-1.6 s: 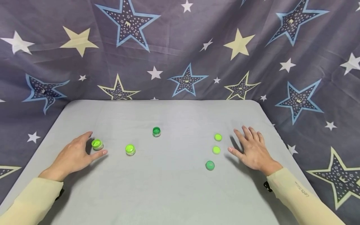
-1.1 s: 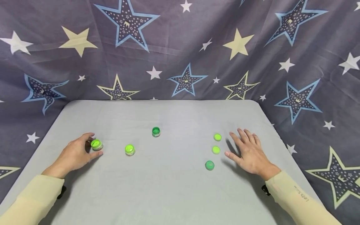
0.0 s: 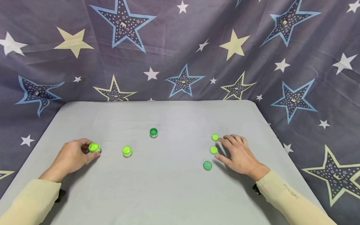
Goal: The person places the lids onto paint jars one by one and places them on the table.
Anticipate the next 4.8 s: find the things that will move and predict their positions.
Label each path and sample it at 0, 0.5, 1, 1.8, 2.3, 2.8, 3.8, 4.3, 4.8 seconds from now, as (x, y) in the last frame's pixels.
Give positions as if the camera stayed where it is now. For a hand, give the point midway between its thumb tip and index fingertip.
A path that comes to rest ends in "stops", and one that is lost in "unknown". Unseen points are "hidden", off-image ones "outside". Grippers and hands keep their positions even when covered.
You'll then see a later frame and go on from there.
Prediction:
small jar of lime green paint: (95, 148) (102, 149) (113, 151) (126, 157) (134, 160) (143, 163) (159, 165) (164, 163) (165, 162)
lime green jar lid: (214, 150) (214, 150) (214, 150) (214, 150) (213, 150) (211, 149) (204, 150) (200, 151) (196, 150)
left hand: (94, 149) (102, 151) (112, 153) (125, 159) (133, 162) (141, 165) (157, 166) (161, 165) (162, 164)
right hand: (212, 147) (209, 148) (208, 149) (208, 151) (207, 151) (205, 150) (198, 151) (194, 151) (189, 152)

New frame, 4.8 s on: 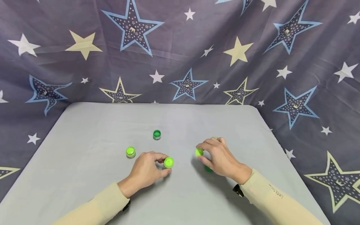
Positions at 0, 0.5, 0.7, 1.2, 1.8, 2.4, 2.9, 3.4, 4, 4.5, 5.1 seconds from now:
small jar of lime green paint: (169, 163) (171, 161) (173, 161) (177, 163) stops
lime green jar lid: (199, 152) (197, 152) (195, 152) (189, 156) (182, 159) (180, 159) stops
left hand: (166, 165) (169, 163) (171, 163) (174, 165) stops
right hand: (193, 154) (190, 153) (189, 153) (183, 156) (177, 158) (173, 160) (172, 160) (172, 161) (173, 161) stops

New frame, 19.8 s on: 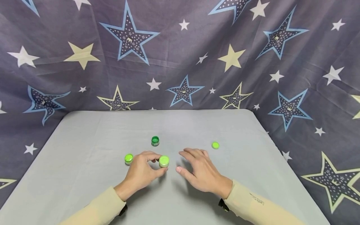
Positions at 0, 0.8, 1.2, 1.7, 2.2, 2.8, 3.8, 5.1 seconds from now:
small jar of lime green paint: (164, 163) (138, 153) (125, 150) (114, 149) (106, 150) (99, 151) (98, 157) (96, 157)
lime green jar lid: (164, 161) (137, 151) (125, 148) (113, 147) (105, 148) (97, 149) (96, 155) (96, 155)
left hand: (162, 164) (135, 153) (123, 150) (112, 148) (104, 150) (97, 150) (94, 156) (121, 159)
right hand: (174, 159) (183, 158) (188, 157) (194, 156) (199, 156) (203, 156) (207, 153) (206, 149)

